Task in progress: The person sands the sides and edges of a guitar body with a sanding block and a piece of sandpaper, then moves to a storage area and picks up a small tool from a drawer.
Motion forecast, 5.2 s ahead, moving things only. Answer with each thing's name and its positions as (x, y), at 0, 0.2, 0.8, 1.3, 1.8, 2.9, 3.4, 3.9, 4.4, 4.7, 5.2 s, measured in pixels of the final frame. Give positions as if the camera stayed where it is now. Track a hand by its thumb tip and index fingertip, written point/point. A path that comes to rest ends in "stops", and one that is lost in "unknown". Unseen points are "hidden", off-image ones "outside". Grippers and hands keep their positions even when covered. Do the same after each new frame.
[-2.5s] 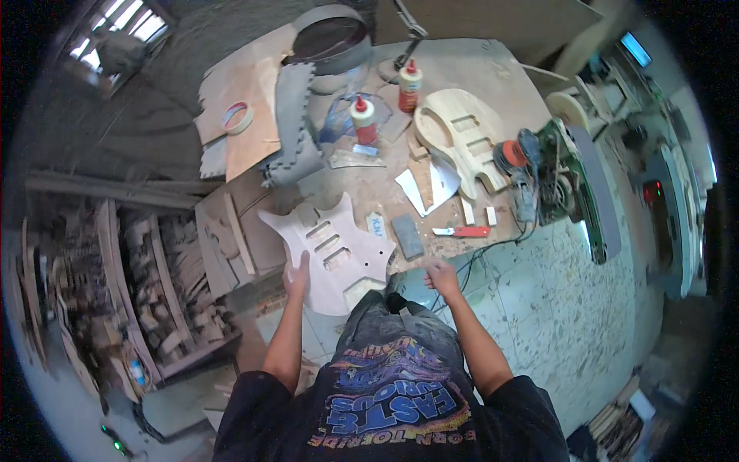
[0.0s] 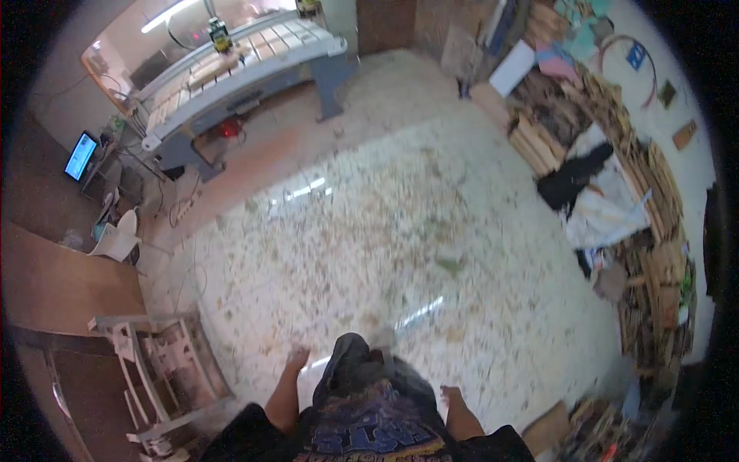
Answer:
wooden door with drawings: (387, 25) (387, 25) (387, 25) (387, 25) (387, 25) outside (434, 5) (343, 21) stops
left hand: (307, 352)/(307, 344) (300, 371)/(294, 377) (341, 109)/(337, 114) (345, 148)/(341, 154) (372, 36)/(368, 41) (330, 40)/(331, 44) (338, 13)/(338, 15) outside outside outside outside
right hand: (439, 387)/(437, 391) (444, 250)/(444, 251) (454, 222)/(454, 225) (431, 76)/(430, 78) (416, 43)/(416, 48) outside (412, 14)/(416, 17) (379, 1)/(378, 5) (375, 8)/(374, 11) (362, 11)/(363, 13) (327, 12)/(328, 15)

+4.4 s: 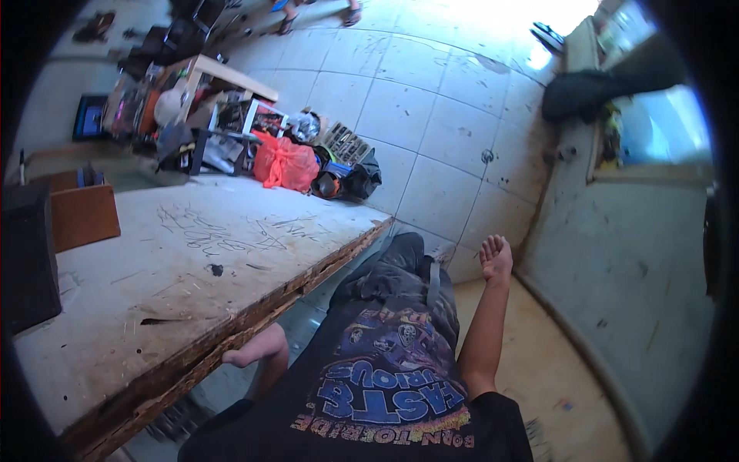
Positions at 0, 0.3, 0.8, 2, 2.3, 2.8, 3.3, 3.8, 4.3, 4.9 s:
left hand: (228, 354)/(194, 336) (240, 358)/(211, 353) (243, 282)/(235, 296) (376, 162)/(384, 166) (379, 161)/(387, 164) (378, 153)/(386, 155) (377, 156)/(385, 158) (388, 176)/(398, 180) (310, 132)/(312, 139) (270, 124)/(263, 123)
right hand: (503, 237)/(494, 235) (488, 188)/(482, 192) (409, 87)/(413, 95) (269, 131)/(263, 132) (280, 129)/(276, 133) (290, 102)/(291, 102) (277, 125)/(277, 126) (274, 122)/(271, 122) (360, 91)/(362, 95) (358, 102)/(360, 107)

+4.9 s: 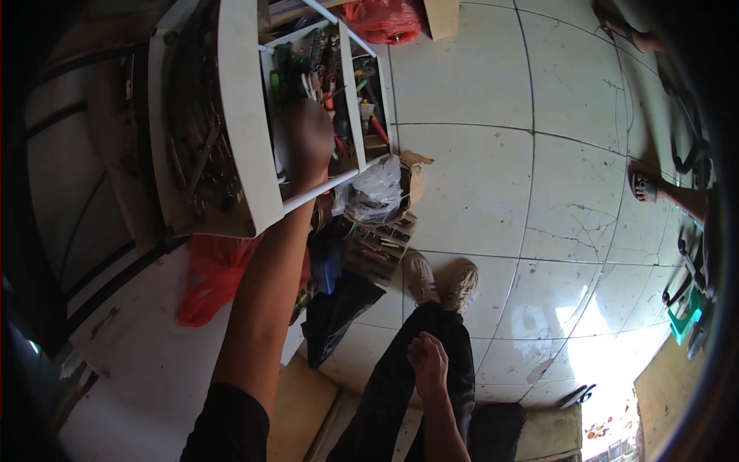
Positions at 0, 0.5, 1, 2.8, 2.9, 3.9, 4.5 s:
pliers with pale handles: (312, 88) (312, 88) (312, 88) (338, 77) (337, 78) hidden (287, 109)
left hand: (327, 115)/(318, 95) (282, 93)/(280, 84) (284, 88)/(275, 88) (339, 130)/(331, 95) (336, 128)/(330, 95) (295, 130)/(278, 97) (297, 128)/(286, 101)

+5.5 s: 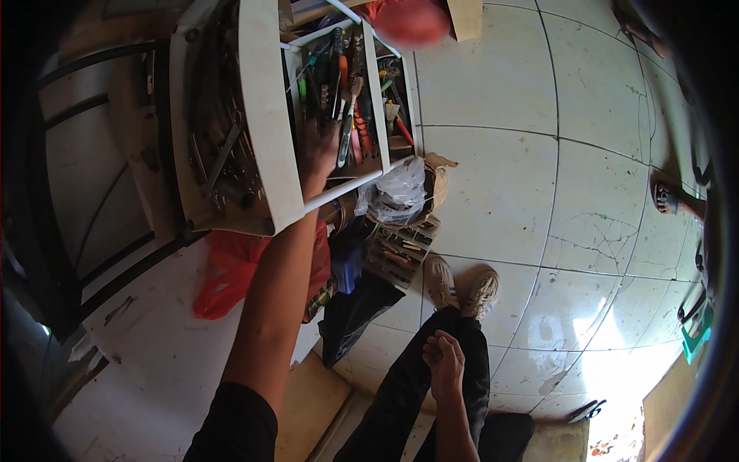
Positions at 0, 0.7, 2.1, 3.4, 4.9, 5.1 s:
pliers with pale handles: (348, 121) (317, 104) (305, 136) hidden hidden hidden
orange and black ribbed tool: (361, 129) (327, 102) hidden hidden hidden hidden
pink-handled tool: (354, 143) hidden (324, 142) hidden hidden hidden
left hand: (341, 123)/(329, 119) (341, 123)/(327, 118) (301, 131)/(280, 96) (363, 347)/(361, 341) (469, 427)/(469, 413) (491, 399)/(489, 387)
right hand: (443, 339)/(438, 333) (444, 339)/(437, 334) (440, 338)/(435, 333) (518, 370)/(514, 361) (663, 170)/(652, 155) (587, 182)/(586, 163)

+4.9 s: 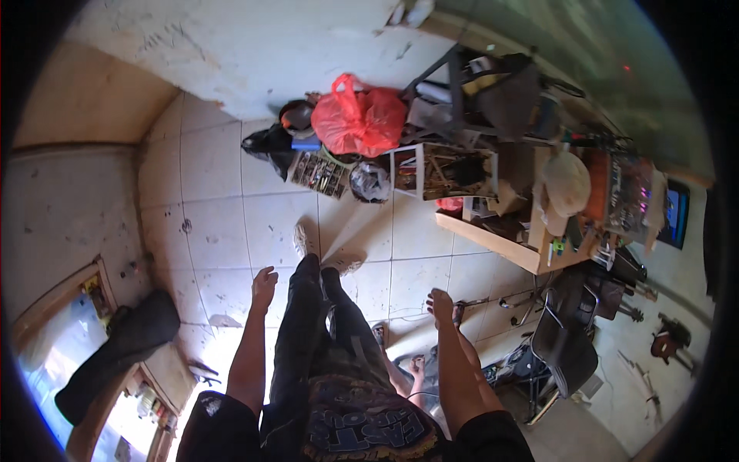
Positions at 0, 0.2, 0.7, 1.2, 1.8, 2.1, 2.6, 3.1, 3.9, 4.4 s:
pliers with pale handles: hidden hidden (420, 162) (429, 186) (418, 179) (415, 175) (418, 172) (422, 168) (433, 173) (435, 180)
orange and black ribbed tool: hidden hidden (413, 174) (437, 167) hidden hidden hidden hidden hidden (445, 166)
left hand: (277, 273)/(274, 268) (304, 273)/(301, 268) (366, 282)/(363, 277) (362, 271)/(359, 268) (362, 269)/(360, 267) (362, 269)/(360, 267) (360, 265)/(358, 265) stops
right hand: (431, 292)/(430, 291) (419, 270)/(421, 270) (433, 188)/(439, 182) (429, 185)/(429, 172) (423, 176)/(425, 166) (419, 168)/(420, 158) (429, 180)/(427, 167) (434, 171)/(434, 166) (444, 184)/(439, 174) (453, 186)/(450, 179)

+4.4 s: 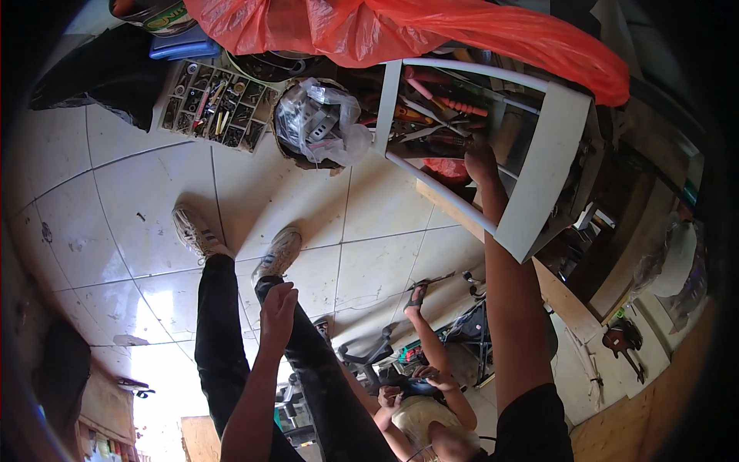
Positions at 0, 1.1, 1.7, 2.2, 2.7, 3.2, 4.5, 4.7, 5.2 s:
pliers with pale handles: (439, 124) (430, 116) (422, 134) (435, 122) hidden hidden (476, 126) (484, 125) (484, 128)
red and yellow screwdriver: (410, 114) hidden hidden hidden hidden (432, 110) (455, 102) (461, 103) (420, 112)
orange and black ribbed tool: (463, 106) (448, 111) hidden hidden hidden hidden hidden hidden hidden
pink-handled tool: (419, 88) hidden (420, 119) (417, 115) (414, 112) (440, 119) (484, 118) (496, 117) (497, 108)
right hand: (472, 145)/(467, 129) (462, 132)/(466, 120) (443, 140)/(449, 127) (433, 144)/(451, 111) (415, 142)/(429, 90) (433, 123)/(448, 104) (462, 126)/(472, 116) (464, 124)/(469, 116) (465, 123)/(466, 109)

